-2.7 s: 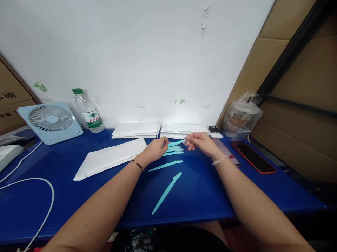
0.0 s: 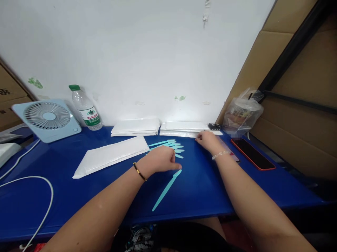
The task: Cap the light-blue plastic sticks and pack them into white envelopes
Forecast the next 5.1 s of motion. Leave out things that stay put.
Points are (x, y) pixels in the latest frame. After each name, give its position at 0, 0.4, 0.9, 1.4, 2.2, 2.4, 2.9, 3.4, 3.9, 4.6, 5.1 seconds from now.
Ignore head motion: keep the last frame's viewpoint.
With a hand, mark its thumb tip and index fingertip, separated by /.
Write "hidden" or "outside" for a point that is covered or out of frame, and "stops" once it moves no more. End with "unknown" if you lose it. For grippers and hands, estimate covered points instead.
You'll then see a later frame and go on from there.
white padded envelope: (111, 155) (111, 155) (111, 155) (111, 155) (111, 155) (111, 155) (111, 155) (111, 155) (113, 153) (140, 146) (157, 157)
light-blue plastic stick: (167, 190) (168, 167) (169, 147) (171, 148) hidden hidden hidden hidden hidden hidden hidden
bunch of light-blue plastic sticks: (168, 146) (168, 146) (168, 146) (168, 146) (170, 151) (170, 153) (174, 150) (203, 136) (198, 135) (208, 170) hidden
left hand: (180, 167)/(171, 164) (168, 166)/(169, 167) (169, 149)/(168, 151) (172, 150)/(171, 150) (166, 155)/(167, 152) (167, 157)/(168, 153) (174, 154)/(174, 151) (181, 163)/(179, 143) (143, 151)/(145, 132) (127, 138)/(134, 134) (145, 139)/(155, 136)
right hand: (198, 140)/(198, 140) (195, 143)/(195, 144) (185, 145)/(184, 145) (182, 148)/(179, 148) (176, 155)/(172, 152) (176, 157)/(173, 154) (188, 129)/(177, 126) (190, 129)/(189, 134) (188, 131)/(190, 135) (177, 156)/(175, 151) (229, 133)/(209, 146)

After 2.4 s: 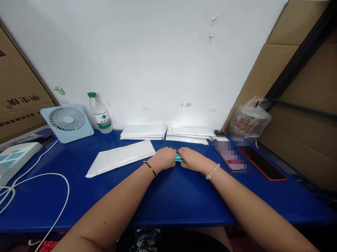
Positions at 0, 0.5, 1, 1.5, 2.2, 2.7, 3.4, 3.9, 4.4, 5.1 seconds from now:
white padded envelope: (121, 157) (121, 157) (121, 157) (124, 154) (151, 148) (165, 159) (161, 156) (161, 158) (164, 162) (171, 164)
bunch of light-blue plastic sticks: (177, 157) (182, 154) (210, 142) (205, 141) (214, 169) hidden hidden hidden hidden hidden
left hand: (173, 162)/(174, 158) (180, 159)/(180, 156) (187, 167)/(185, 148) (150, 155)/(152, 136) (137, 141)/(143, 138) (154, 143)/(163, 141) (154, 144)/(168, 143) (153, 143)/(166, 140) (157, 145)/(172, 144) (168, 153)/(175, 149)
right hand: (182, 162)/(179, 158) (195, 135)/(184, 131) (197, 135)/(196, 140) (194, 137)/(196, 141) (184, 160)/(183, 155) (235, 140)/(215, 151) (169, 175)/(167, 173) (169, 180)/(159, 147) (179, 185)/(172, 184) (188, 168)/(188, 170)

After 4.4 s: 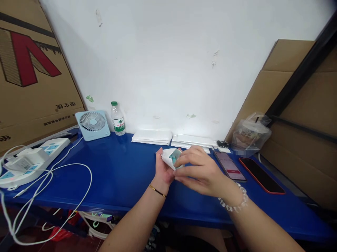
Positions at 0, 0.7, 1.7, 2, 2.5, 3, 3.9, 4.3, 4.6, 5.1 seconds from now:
white padded envelope: (170, 158) (175, 162) (173, 171) (172, 167) (196, 127) (193, 137) stops
white padded envelope: (152, 135) (152, 135) (152, 135) (152, 135) (152, 135) (151, 135) (162, 150) (160, 144) (154, 136) (149, 123)
bunch of light-blue plastic sticks: hidden hidden hidden hidden hidden hidden hidden (183, 166) (177, 167) (172, 167)
left hand: (164, 147)/(177, 147) (173, 155)/(179, 153) (171, 187)/(172, 179) (164, 178)/(163, 169) (159, 177)/(159, 168) (160, 178)/(158, 168) (159, 138)/(154, 135) (161, 132)/(154, 126) (158, 125)/(152, 119) (161, 124)/(154, 107)
right hand: (180, 175)/(175, 174) (188, 166)/(188, 168) (180, 194)/(180, 195) (184, 185)/(179, 183) (211, 129)/(210, 133) (168, 141)/(167, 134) (183, 177)/(182, 153) (178, 174)/(176, 157) stops

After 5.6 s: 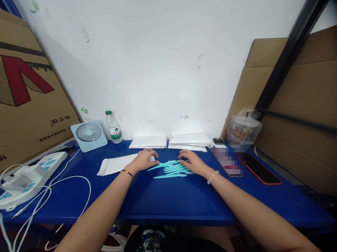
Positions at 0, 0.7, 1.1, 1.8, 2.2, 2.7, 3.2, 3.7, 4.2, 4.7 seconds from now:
light-blue plastic stick: (160, 165) (173, 154) (172, 157) (173, 156) (173, 156) hidden hidden hidden hidden hidden
left hand: (158, 162)/(157, 156) (173, 154)/(172, 155) (172, 158)/(171, 156) (172, 159)/(171, 162) (169, 166)/(167, 166) (174, 159)/(172, 158) (175, 163)/(176, 157) (175, 167)/(173, 167) (164, 161)/(164, 160) (172, 166)/(169, 166)
right hand: (180, 161)/(177, 159) (184, 152)/(185, 153) (187, 155)/(188, 155) (185, 159)/(186, 161) (183, 159)/(184, 161) (187, 157)/(190, 158) (187, 159)/(187, 155) (190, 164)/(189, 163) (190, 160)/(191, 160) (186, 166)/(189, 166)

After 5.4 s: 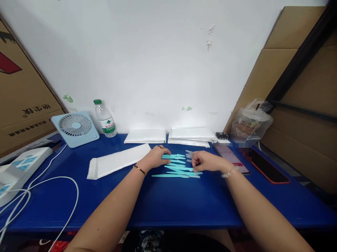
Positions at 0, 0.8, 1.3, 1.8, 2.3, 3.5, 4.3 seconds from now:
left hand: (170, 162)/(171, 154) (173, 159)/(170, 160) (172, 161)/(172, 158) (175, 160)/(174, 162) (177, 161)/(173, 162) (174, 159)/(172, 161) (177, 159)/(176, 166)
right hand: (193, 171)/(195, 169) (188, 159)/(189, 160) (194, 161)/(197, 160) (196, 174)/(198, 172) (190, 161)/(191, 161) (192, 163)/(194, 163) (187, 159)/(188, 161)

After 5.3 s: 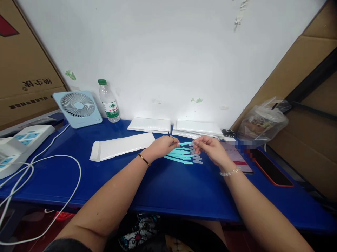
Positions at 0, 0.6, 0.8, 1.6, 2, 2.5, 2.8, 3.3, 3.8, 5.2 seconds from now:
bunch of light-blue plastic sticks: (179, 155) (179, 155) (181, 155) (178, 164) stops
light-blue plastic stick: (179, 145) (181, 142) (179, 140) (179, 152) (178, 153) (176, 149) (176, 148) (177, 147) (173, 147) (175, 146)
left hand: (181, 144)/(177, 149) (185, 150)/(184, 141) (184, 161)/(183, 147) (176, 156)/(175, 157) (177, 158)/(175, 158) (176, 149)/(174, 151) (176, 148)/(174, 150) (177, 148)/(174, 149) (175, 149)/(174, 147) (173, 147)/(171, 147)
right hand: (196, 142)/(194, 144) (194, 144)/(193, 145) (192, 142)/(191, 143) (195, 145)/(195, 146) (193, 145)/(192, 143) (197, 141)/(198, 140) (194, 142)/(195, 141) (193, 142)/(194, 142) (197, 149)/(196, 149) (203, 145)/(201, 145)

